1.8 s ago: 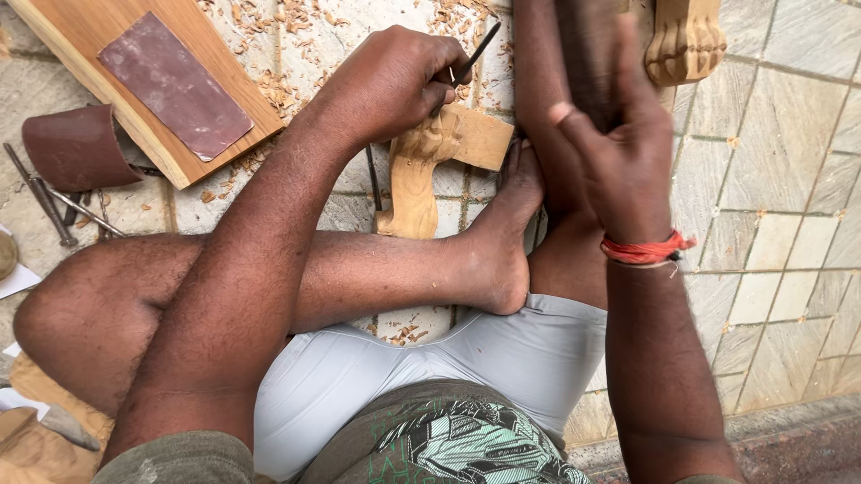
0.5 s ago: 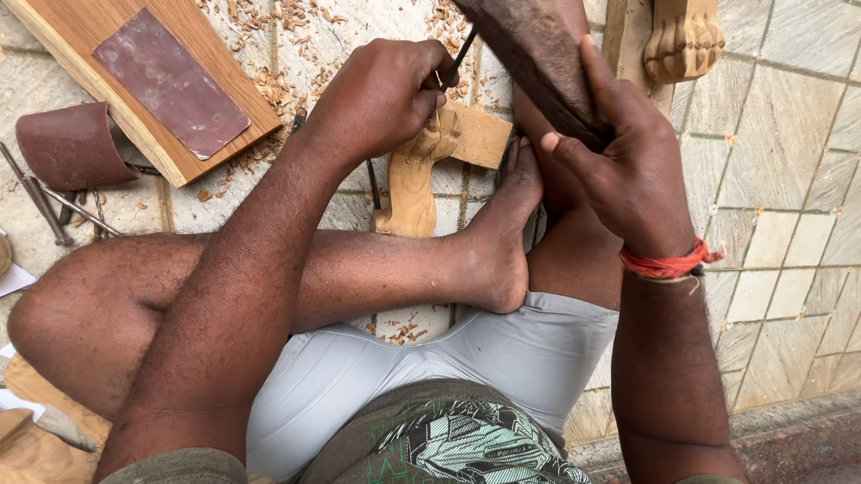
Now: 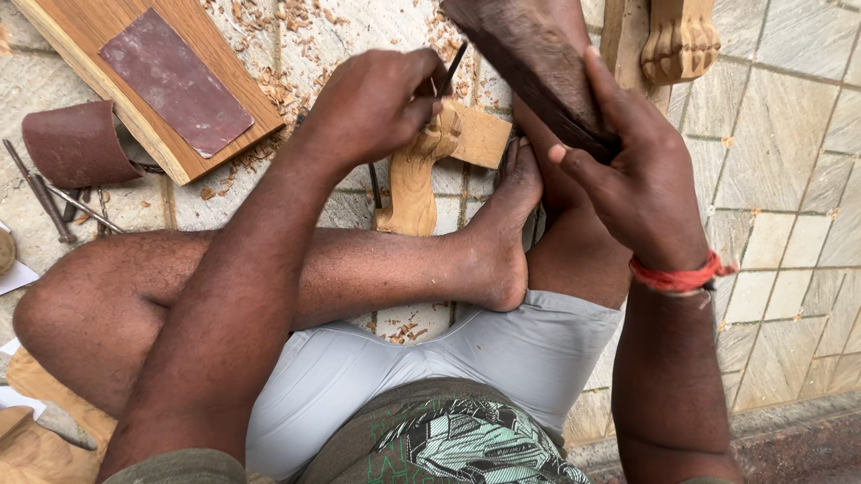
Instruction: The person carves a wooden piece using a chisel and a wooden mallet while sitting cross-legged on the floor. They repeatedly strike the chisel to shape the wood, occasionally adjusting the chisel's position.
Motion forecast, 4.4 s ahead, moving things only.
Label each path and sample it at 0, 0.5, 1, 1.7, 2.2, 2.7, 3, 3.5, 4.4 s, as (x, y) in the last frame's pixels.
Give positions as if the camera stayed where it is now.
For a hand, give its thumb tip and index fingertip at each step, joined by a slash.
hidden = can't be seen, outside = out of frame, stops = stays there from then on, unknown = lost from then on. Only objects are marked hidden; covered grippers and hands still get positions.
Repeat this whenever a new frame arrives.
dark wooden mallet: (535, 70) (560, 73) (553, 55) (577, 62) (564, 42) (535, 35) (543, 31) (524, 44) (555, 68)
slim dark chisel: (451, 70) (429, 55) (432, 62) (460, 54) (460, 46) (457, 49) (456, 52) (457, 61) (401, 96)
left hand: (438, 107)/(433, 87) (431, 81)/(423, 57) (434, 78)/(426, 58) (440, 84)/(445, 68) (440, 91)/(437, 63) (442, 95)/(435, 71) (441, 97)/(437, 75) (437, 98)/(436, 77) (411, 126)/(399, 119)
right hand: (547, 158)/(590, 56) (543, 144)/(605, 52) (544, 119)/(585, 22) (544, 102)/(604, 15) (539, 105)/(609, 12) (535, 128)/(586, 29) (537, 121)/(593, 24) (533, 142)/(583, 41) (557, 169)/(615, 69)

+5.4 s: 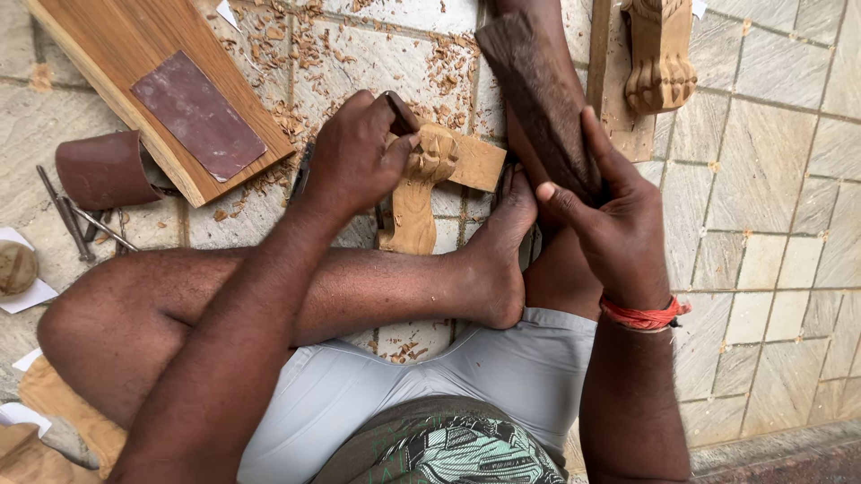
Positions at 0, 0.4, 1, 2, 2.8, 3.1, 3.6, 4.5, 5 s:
dark wooden mallet: (541, 108) (550, 116) (527, 74) (489, 73) (509, 73) (513, 74) (494, 73) (523, 71) (528, 67)
slim dark chisel: (402, 114) (420, 83) (446, 79) (428, 81) (413, 85) (401, 71) (415, 74) (382, 65) (418, 65)
left hand: (405, 142)/(401, 128) (424, 117)/(422, 95) (433, 124)/(431, 101) (417, 115)/(415, 98) (408, 117)/(411, 111) (402, 105)/(401, 99) (407, 112)/(404, 97) (392, 97)/(389, 86) (416, 102)/(410, 80)
right hand: (544, 190)/(585, 110) (548, 197)/(591, 119) (527, 153)/(569, 66) (508, 155)/(543, 66) (518, 153)/(557, 61) (513, 151)/(557, 59) (504, 149)/(528, 60) (514, 140)/(561, 45) (517, 124)/(563, 21)

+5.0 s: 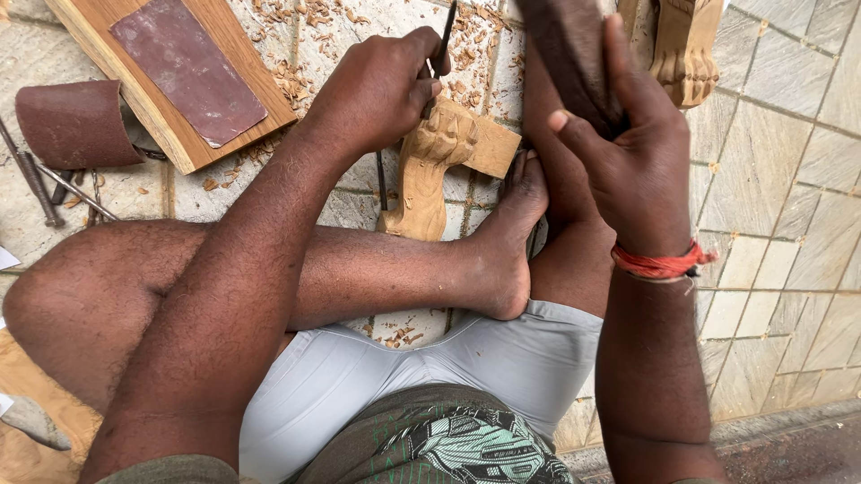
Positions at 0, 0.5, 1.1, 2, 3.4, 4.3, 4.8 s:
dark wooden mallet: (572, 60) (548, 58) (502, 93) (371, 156) (383, 152) (391, 158) (376, 147)
slim dark chisel: (443, 47) (441, 52) (362, 140) hidden hidden hidden hidden
left hand: (437, 86)/(432, 62) (434, 89)/(428, 65) (381, 128)/(381, 113) (397, 131)/(405, 143) (402, 128)/(400, 123) stops
right hand: (552, 120)/(617, 14) (539, 129)/(590, 23) (513, 187)/(570, 82) (460, 128)/(384, 107) (477, 134)/(409, 112) (462, 137)/(402, 108) (479, 140)/(431, 116)

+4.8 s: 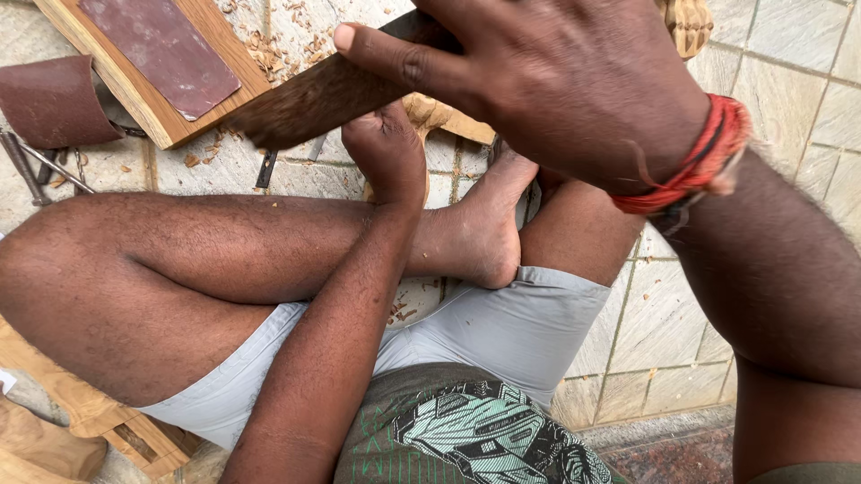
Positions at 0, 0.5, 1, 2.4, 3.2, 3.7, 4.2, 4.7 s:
dark wooden mallet: (343, 87) (336, 100) (376, 90) (697, 183) (694, 178) (692, 178) (698, 175) (690, 180)
slim dark chisel: hidden hidden hidden (396, 99) (387, 98) (391, 102) (416, 70) (442, 38)
left hand: (388, 89)/(387, 85) (389, 86)/(386, 81) (402, 85)/(391, 79) (408, 83)/(424, 87) (414, 85)/(420, 87) (409, 88)/(417, 92) (413, 104)/(419, 104) (455, 56)/(450, 28)
right hand: (451, 77)/(395, 49) (458, 81)/(380, 48) (468, 69)/(402, 32) (637, 226)/(710, 215) stops

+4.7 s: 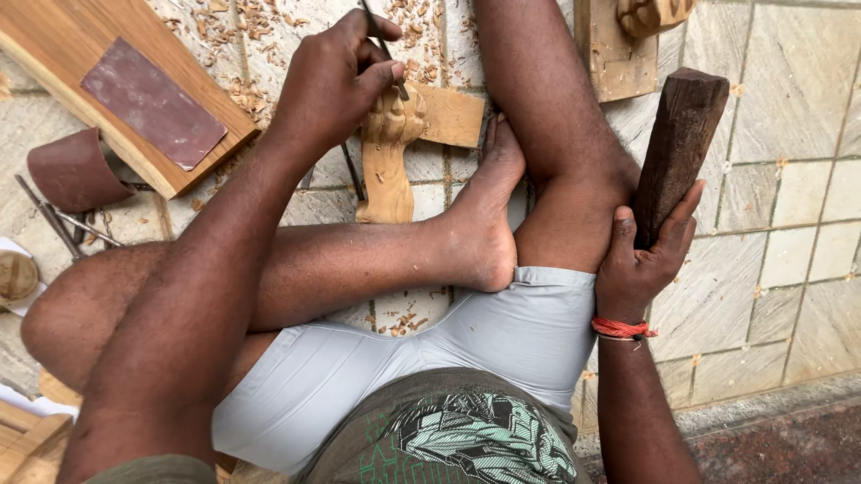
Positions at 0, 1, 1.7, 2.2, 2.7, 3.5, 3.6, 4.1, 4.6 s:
dark wooden mallet: (677, 155) (686, 174) (688, 169) (686, 165) (687, 162) (693, 162) (686, 166) (701, 167) (671, 175)
slim dark chisel: (383, 47) (343, 199) stops
flat silver chisel: (313, 169) (313, 169) (323, 126) (316, 122) (316, 165) stops
thin round steel chisel: (320, 83) (320, 83) (320, 83) (320, 83) (320, 83) (323, 80) (326, 81) (328, 69) (330, 56)
left hand: (398, 63)/(390, 36) (326, 164)/(299, 160) (324, 156)/(319, 145) (335, 143)/(329, 129) (316, 152)/(318, 143) (289, 121)/(292, 126) (287, 120)/(291, 120) (326, 101)/(301, 114) (347, 102)/(343, 74)
right hand: (619, 205)/(699, 187) (632, 226)/(716, 207) (627, 221)/(715, 201) (629, 218)/(710, 200) (623, 216)/(706, 202) (628, 221)/(711, 201) (624, 217)/(706, 202) (642, 221)/(725, 201) (629, 225)/(708, 199)

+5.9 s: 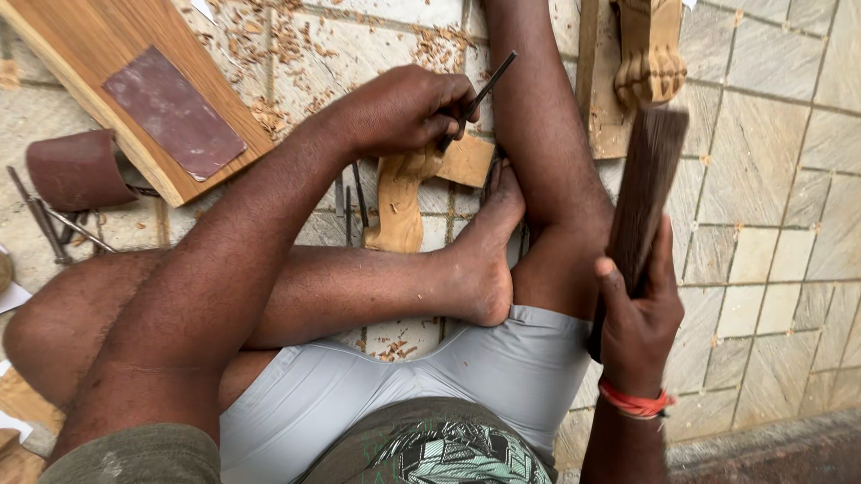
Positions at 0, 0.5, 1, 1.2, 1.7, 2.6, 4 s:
dark wooden mallet: (642, 215) (609, 110) (602, 117) (545, 130) (647, 187) (664, 207) (679, 207)
thin round steel chisel: (482, 94) (485, 98) (483, 115) (475, 125) (432, 141) (318, 169) (320, 177)
left hand: (457, 129)/(468, 115) (456, 129)/(460, 116) (448, 141)/(459, 127) (444, 148)/(454, 133) (421, 154)/(430, 147) (318, 197)/(308, 198) (283, 179)/(271, 187)
right hand: (603, 263)/(662, 219) (571, 198)/(638, 135) (552, 201)/(622, 147) (542, 212)/(611, 150) (612, 254)/(670, 203) (628, 254)/(676, 224) (635, 252)/(681, 225)

